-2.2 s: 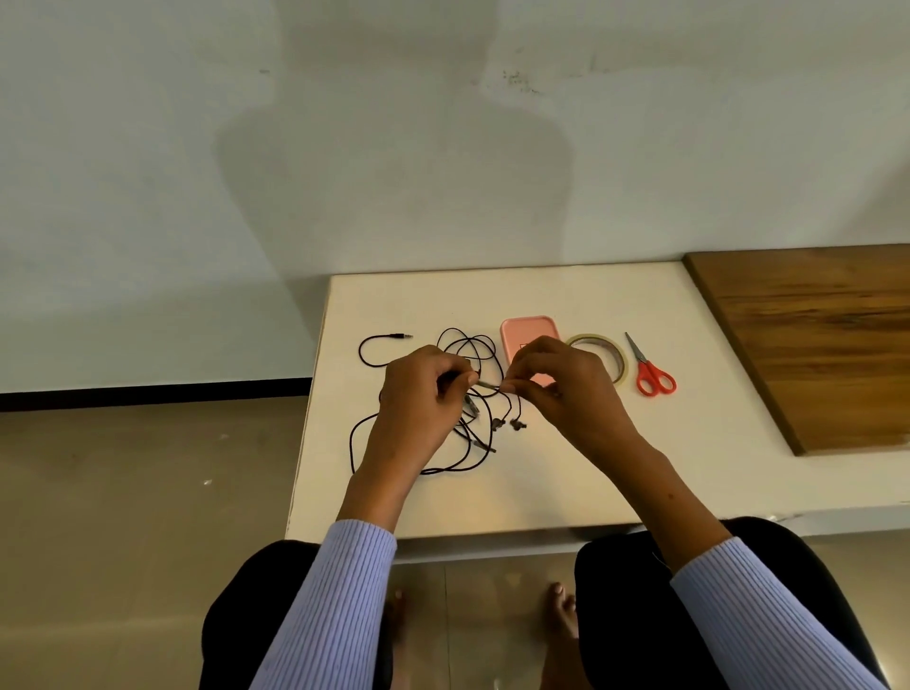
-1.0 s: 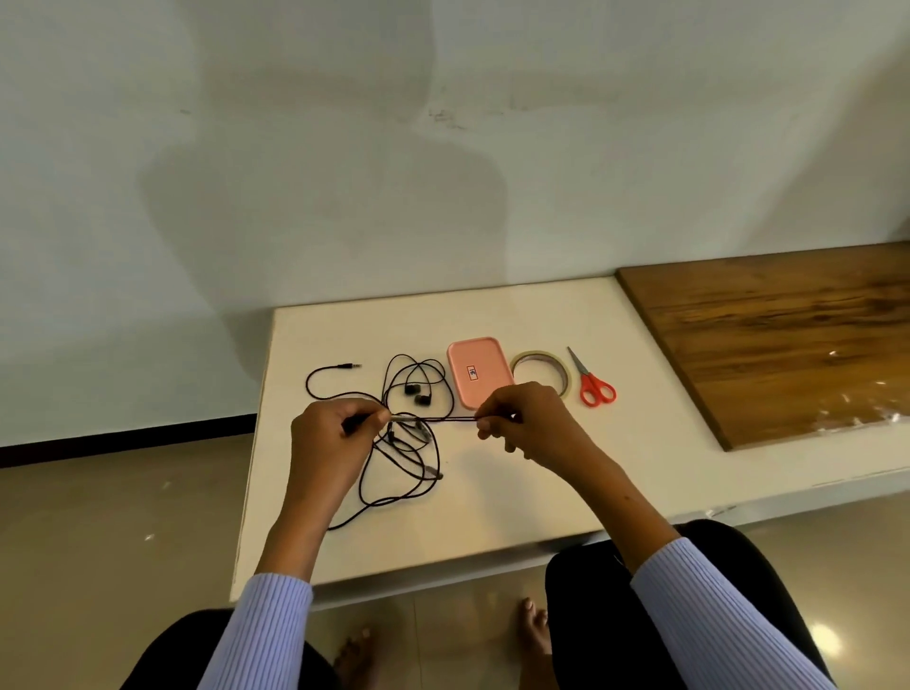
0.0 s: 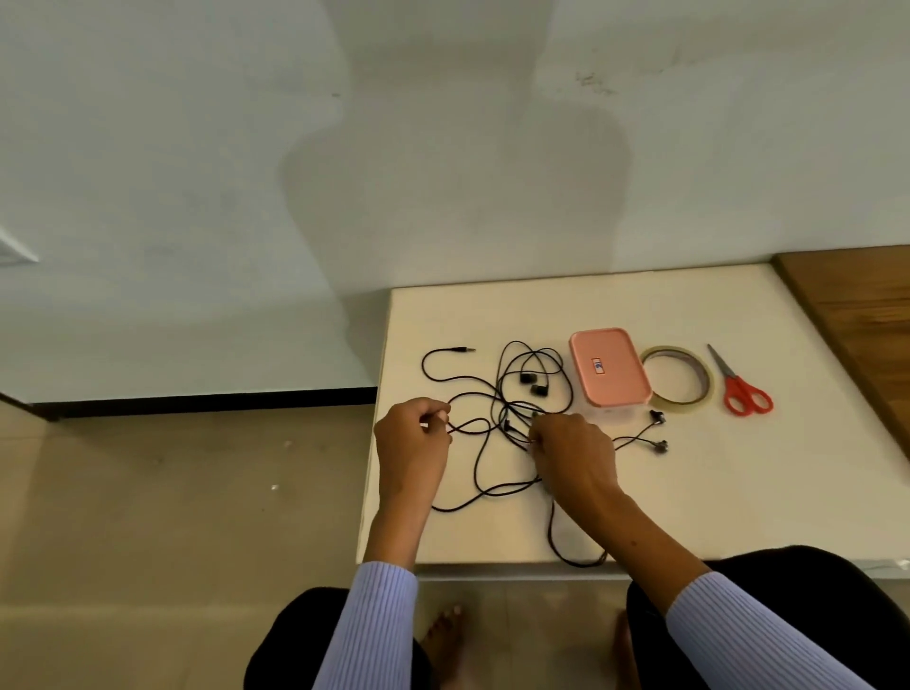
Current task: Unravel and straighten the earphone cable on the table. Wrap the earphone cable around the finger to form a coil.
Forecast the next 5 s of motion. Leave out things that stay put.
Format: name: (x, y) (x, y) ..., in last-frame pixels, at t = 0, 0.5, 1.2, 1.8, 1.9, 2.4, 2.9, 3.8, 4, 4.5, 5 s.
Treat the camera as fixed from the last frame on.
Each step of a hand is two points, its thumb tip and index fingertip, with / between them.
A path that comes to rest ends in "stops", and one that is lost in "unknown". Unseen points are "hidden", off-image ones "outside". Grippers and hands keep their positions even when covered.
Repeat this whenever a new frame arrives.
black earphones with metallic gray earbuds: (529, 481) (536, 474) (538, 474) (560, 462) (563, 465) (555, 478) (568, 467) (553, 467) (554, 467) (563, 464) (563, 466)
left hand: (433, 411)/(449, 406) (458, 414)/(469, 407) (489, 412)/(497, 404) (540, 490)/(528, 462) (530, 485)/(528, 468) (543, 460)/(532, 442) (539, 414)/(552, 418) (507, 391)/(508, 364) (520, 407)/(503, 370) (542, 441)/(547, 409) (553, 454)/(572, 423)
right hand: (544, 441)/(536, 441) (546, 418)/(552, 423) (540, 453)/(545, 432) (579, 437)/(573, 428) (595, 437)/(582, 431) (541, 429)/(542, 441) (555, 403)/(551, 394) (511, 441)/(500, 432) (510, 443)/(500, 429) (548, 427)/(539, 415) (553, 404)/(544, 394)

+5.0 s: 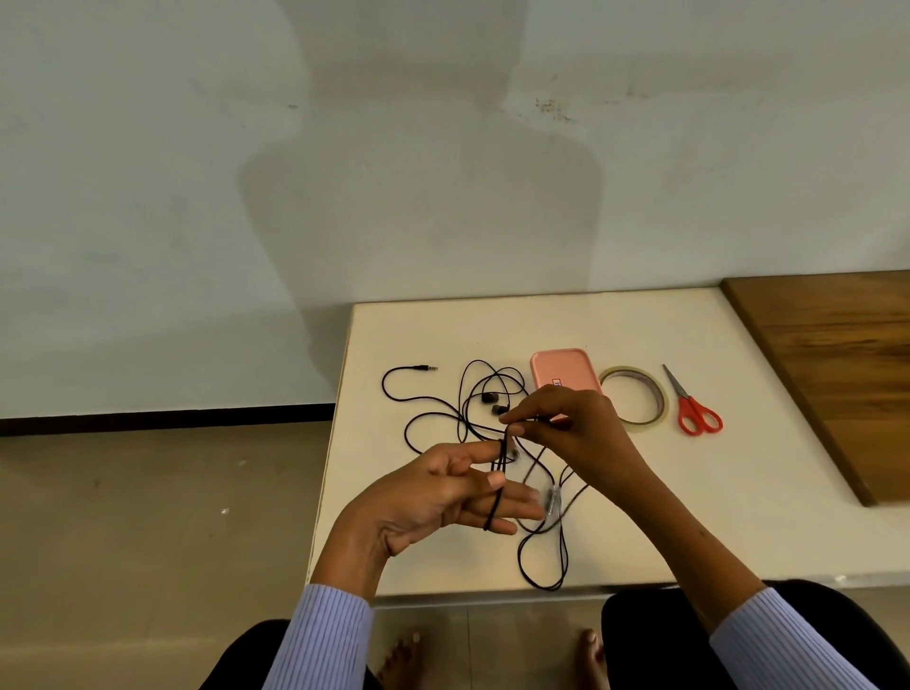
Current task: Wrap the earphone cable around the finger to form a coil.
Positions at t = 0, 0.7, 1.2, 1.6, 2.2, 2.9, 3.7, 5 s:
black earphones with metallic gray earbuds: (519, 491) (506, 458) (501, 473) (502, 477) (488, 449) (491, 484) (480, 434) (483, 428)
left hand: (509, 480)/(529, 446) (471, 407)/(471, 391) (482, 452)/(461, 412) (501, 483)/(516, 446) (478, 418)/(494, 399) (498, 486)/(513, 462) (472, 403)/(488, 389) (479, 410)/(494, 398)
right hand: (511, 427)/(501, 416) (487, 455)/(473, 474) (488, 461)/(485, 455) (509, 425)/(501, 415) (508, 454)/(485, 460) (493, 463)/(490, 450) (488, 441)/(484, 467) (498, 444)/(495, 457)

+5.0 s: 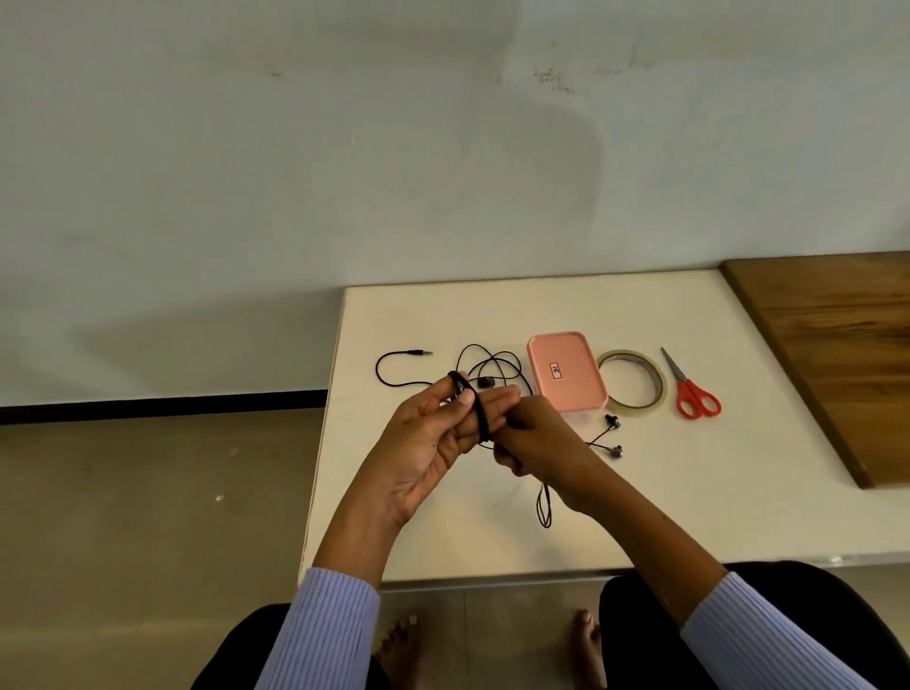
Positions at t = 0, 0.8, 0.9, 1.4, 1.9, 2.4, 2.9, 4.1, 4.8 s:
black earphones with metallic gray earbuds: (479, 413) (477, 453) (481, 463) (490, 464) (464, 411) (471, 435) (500, 476) (488, 413) (483, 415)
left hand: (474, 394)/(490, 382) (484, 455)/(499, 439) (488, 466)/(507, 444) (495, 464)/(530, 427) (456, 392)/(465, 371) (479, 440)/(488, 431) (516, 478)/(542, 446) (468, 395)/(485, 395) (477, 412)/(487, 408)
right hand: (495, 429)/(491, 442) (493, 449)/(492, 442) (497, 445)/(491, 437) (502, 402)/(489, 401) (479, 427)/(470, 455) (485, 464)/(477, 458) (516, 443)/(506, 423) (505, 395)/(494, 397) (493, 412)/(490, 394)

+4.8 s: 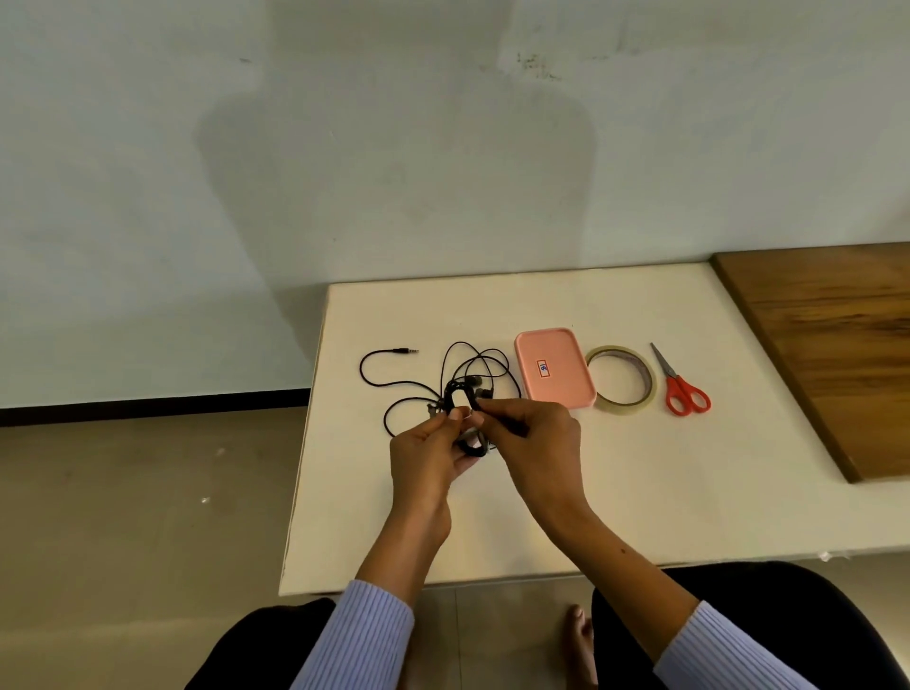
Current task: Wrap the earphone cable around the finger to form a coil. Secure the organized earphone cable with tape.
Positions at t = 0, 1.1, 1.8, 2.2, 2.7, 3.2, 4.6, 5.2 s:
black earphones with metallic gray earbuds: (468, 417) (468, 417) (464, 409) (476, 406) (519, 398) (499, 411) (458, 406) (451, 405)
roll of clear tape: (620, 377) (620, 377) (620, 377) (620, 377) (621, 380) (629, 416) (489, 406) (491, 402)
left hand: (462, 413)/(472, 409) (472, 418)/(487, 413) (468, 404)/(480, 394) (463, 391)/(487, 389) (515, 399)/(542, 410) (498, 397)/(527, 406) (457, 391)/(479, 390) (452, 389)/(471, 386)
right hand: (478, 413)/(475, 395) (478, 429)/(464, 426) (477, 416)/(463, 394) (494, 406)/(488, 396) (611, 429)/(608, 405) (601, 430)/(607, 429) (498, 418)/(489, 433) (492, 416)/(483, 425)

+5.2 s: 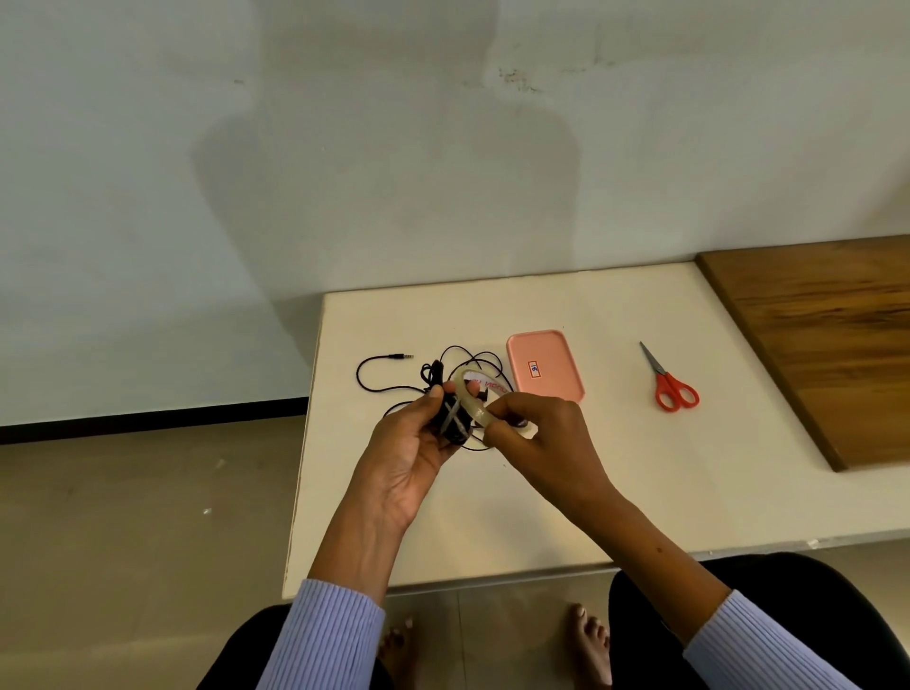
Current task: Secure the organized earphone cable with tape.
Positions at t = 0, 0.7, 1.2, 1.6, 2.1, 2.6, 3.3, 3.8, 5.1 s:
roll of clear tape: (483, 403) (468, 409) (468, 412) (466, 415) (459, 418) (474, 415) (512, 398) (483, 440) (471, 440)
left hand: (445, 391)/(463, 388) (434, 390)/(451, 389) (433, 389)/(450, 387) (433, 392)/(447, 392) (429, 395)/(441, 395) (441, 396)/(455, 396) (428, 404)/(449, 405) (451, 401)/(472, 401) (443, 395)/(465, 394)
right hand: (485, 416)/(476, 425) (482, 425)/(465, 436) (496, 425)/(460, 425) (490, 430)/(454, 419) (470, 422)/(464, 436) (490, 414)/(485, 444) (509, 386)/(490, 404) (481, 410)/(462, 439) (488, 424)/(454, 430)

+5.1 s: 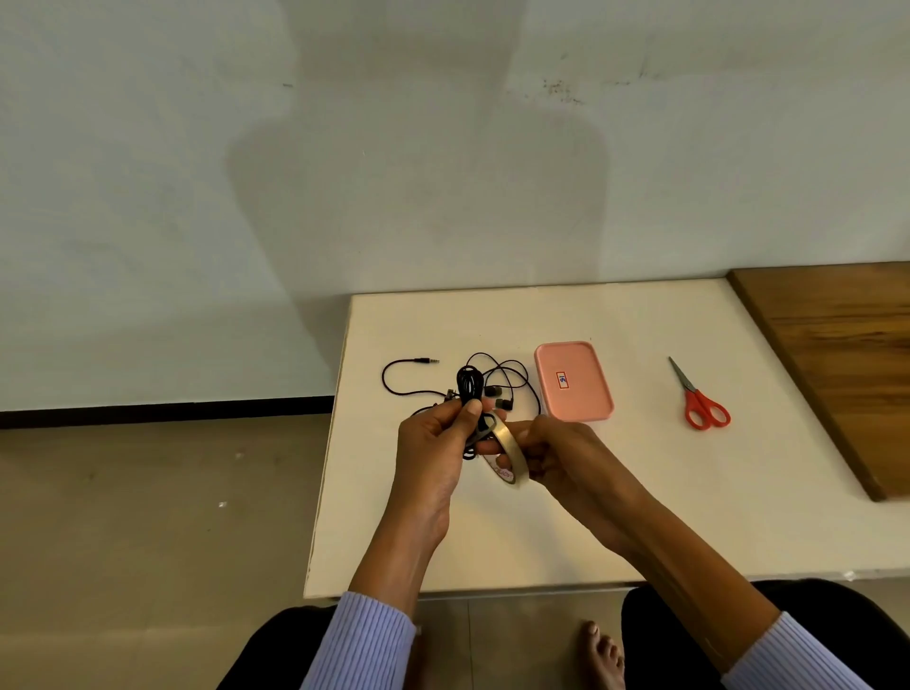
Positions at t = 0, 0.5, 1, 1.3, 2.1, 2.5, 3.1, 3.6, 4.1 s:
black earphones with metallic gray earbuds: (472, 410) (474, 410) (464, 419) (466, 421) (457, 424) (458, 425) (444, 431) (497, 420) (499, 421)
roll of clear tape: (503, 448) (501, 447) (497, 456) (494, 460) (484, 460) (488, 464) (512, 463) (521, 485) (535, 489)
left hand: (476, 402)/(499, 402) (476, 403)/(498, 401) (464, 408)/(481, 410) (464, 410)/(483, 412) (458, 411)/(475, 414) (460, 413)/(476, 415) (444, 423)/(463, 438) (504, 411)/(526, 415) (502, 410)/(526, 420)
right hand: (520, 433)/(485, 438) (508, 441)/(483, 433) (505, 455)/(493, 438) (509, 444)/(501, 443) (499, 473)/(499, 448) (504, 455)/(498, 456) (521, 445)/(522, 426) (512, 440)/(527, 423) (519, 434)/(539, 411)

